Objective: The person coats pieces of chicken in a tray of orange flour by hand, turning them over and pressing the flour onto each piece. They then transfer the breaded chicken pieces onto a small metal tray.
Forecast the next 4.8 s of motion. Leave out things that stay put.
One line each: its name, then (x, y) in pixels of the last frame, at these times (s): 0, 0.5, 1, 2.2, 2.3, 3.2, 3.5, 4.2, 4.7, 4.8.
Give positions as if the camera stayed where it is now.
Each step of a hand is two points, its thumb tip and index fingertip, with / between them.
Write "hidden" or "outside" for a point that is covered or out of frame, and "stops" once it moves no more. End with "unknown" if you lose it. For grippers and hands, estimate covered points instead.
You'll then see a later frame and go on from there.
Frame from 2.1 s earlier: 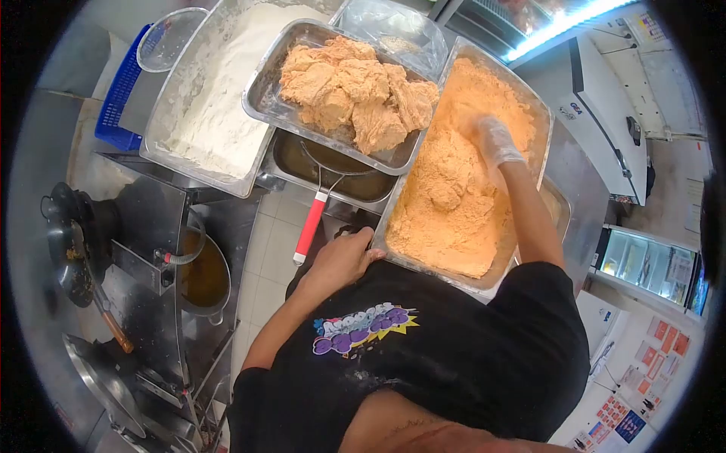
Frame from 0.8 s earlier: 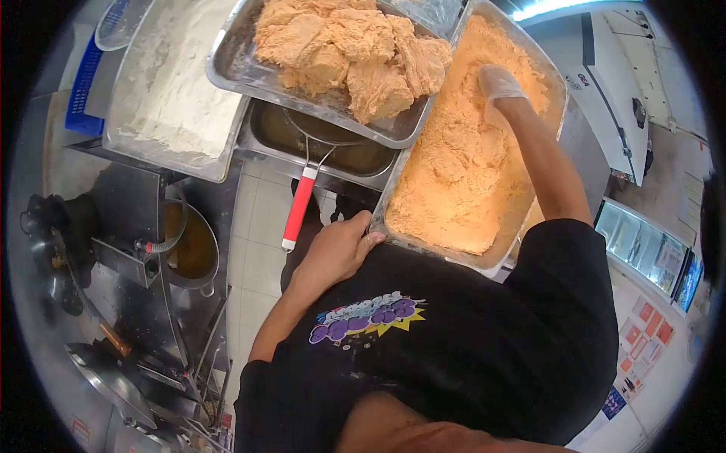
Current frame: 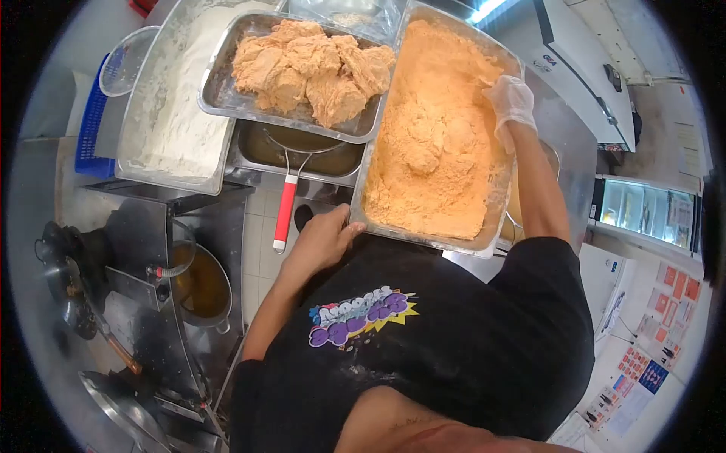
breaded chicken piece: (493, 95) (289, 28) (298, 34) stops
breaded chicken piece: hidden hidden hidden (443, 111) (438, 98) (454, 85) (438, 76) (464, 87) (491, 76) (485, 63)
left hand: (361, 226)/(343, 229) (349, 229)/(327, 227) (461, 190)/(444, 175) (374, 223)/(357, 211) stops
right hand: (492, 88)/(501, 87) (289, 15)/(300, 18) (469, 91)/(444, 97) (444, 85)/(456, 77) (447, 85)/(459, 82) (452, 94)/(459, 86) (442, 75)/(449, 76) (468, 87)/(470, 81) (494, 72)/(496, 60) (483, 65)/(484, 53)

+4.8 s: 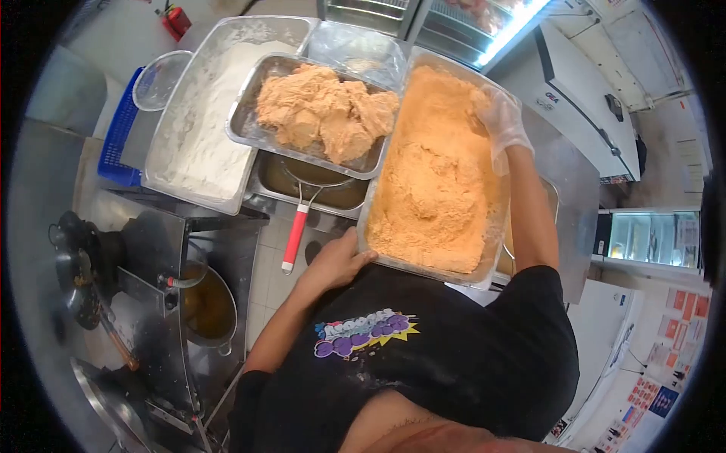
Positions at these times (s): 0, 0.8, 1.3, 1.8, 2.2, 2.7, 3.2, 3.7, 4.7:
breaded chicken piece: (480, 104) (251, 111) stops
breaded chicken piece: hidden hidden (428, 145) (430, 131) (450, 125) (451, 123) (444, 128) (473, 114) (279, 94)
left hand: (374, 253)/(356, 242) (374, 253)/(354, 239) (375, 252)/(360, 240) (375, 252)/(357, 241) (374, 252)/(355, 244) (375, 252)/(354, 244) (374, 252)/(353, 246) (375, 253)/(355, 243) (351, 245)/(333, 245)
right hand: (478, 106)/(480, 95) (370, 44)/(365, 48) (435, 151)/(439, 133) (426, 133)/(433, 136) (451, 131)/(456, 126) (451, 125)/(459, 117) (455, 131)/(457, 134) (473, 118)/(471, 106) (372, 82)/(371, 65)

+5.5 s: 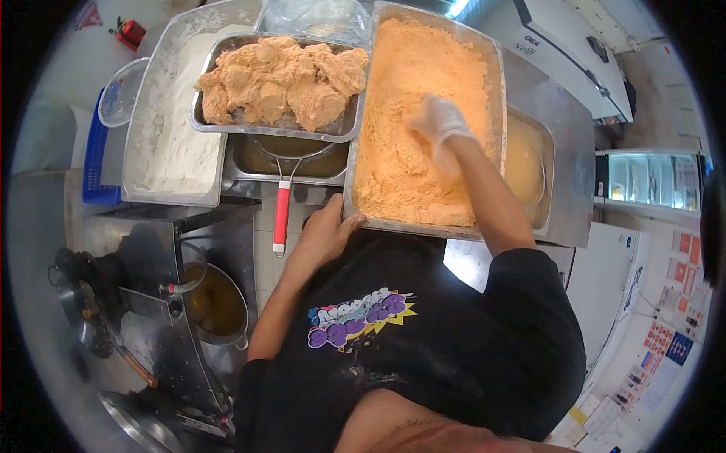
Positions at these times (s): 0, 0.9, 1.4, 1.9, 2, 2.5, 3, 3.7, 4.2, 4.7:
large breaded chicken piece: (415, 120) (416, 78) (412, 74) (410, 74) (409, 77) (420, 72) (431, 68) (459, 74) (285, 50) (279, 58)
left hand: (361, 215)/(342, 214) (360, 215)/(339, 216) (360, 215)/(352, 217) (362, 213)/(356, 215) (362, 215)/(356, 217) (366, 214)/(360, 215) (361, 214)/(357, 212) (359, 219)/(350, 220) (339, 217)/(319, 221) (439, 181)/(424, 172)
right hand: (414, 119)/(427, 103) (415, 88)/(423, 81) (419, 83)/(416, 76) (417, 82)/(414, 80) (415, 84)/(413, 84) (432, 78)/(430, 77) (435, 67)/(436, 67) (464, 67)/(465, 72) (297, 39)/(313, 36) (437, 76)/(419, 91)

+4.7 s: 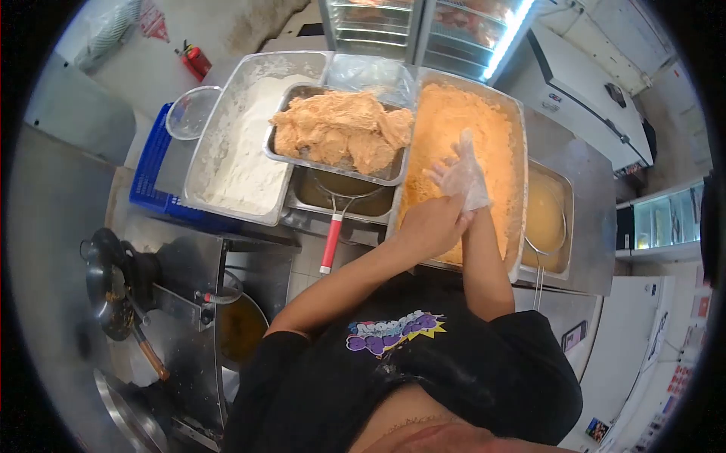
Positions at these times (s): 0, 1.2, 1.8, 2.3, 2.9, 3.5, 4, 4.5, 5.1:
breaded chicken piece: hidden (466, 154) (446, 147) (491, 137) (405, 114) (380, 156) (385, 170) stops
left hand: (467, 217)/(455, 210) (376, 248)/(372, 252) (384, 248)/(378, 249) (385, 245)/(379, 246) (373, 247)/(368, 250) (362, 253)/(360, 257) (387, 255)/(378, 252) (396, 251)/(382, 244) (397, 251)/(382, 244)
right hand: (467, 133)/(453, 147) (462, 156)/(468, 158) (450, 154)/(449, 146) (491, 135)/(491, 125) (413, 112)/(406, 101) (393, 164)/(396, 154) (420, 179)/(424, 153) (441, 164)/(445, 155) (456, 164)/(455, 162)

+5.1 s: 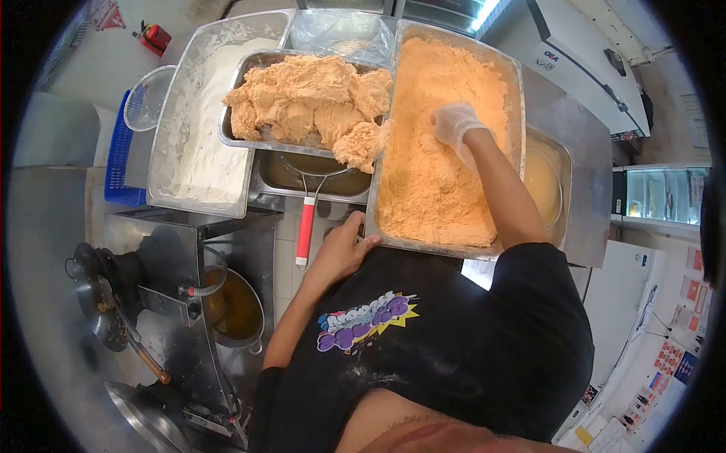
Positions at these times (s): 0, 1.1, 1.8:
breaded chicken piece: (440, 122) (460, 119) (301, 135)
right hand: (444, 129)/(443, 125) (462, 121)/(466, 110) (350, 125)/(346, 99)

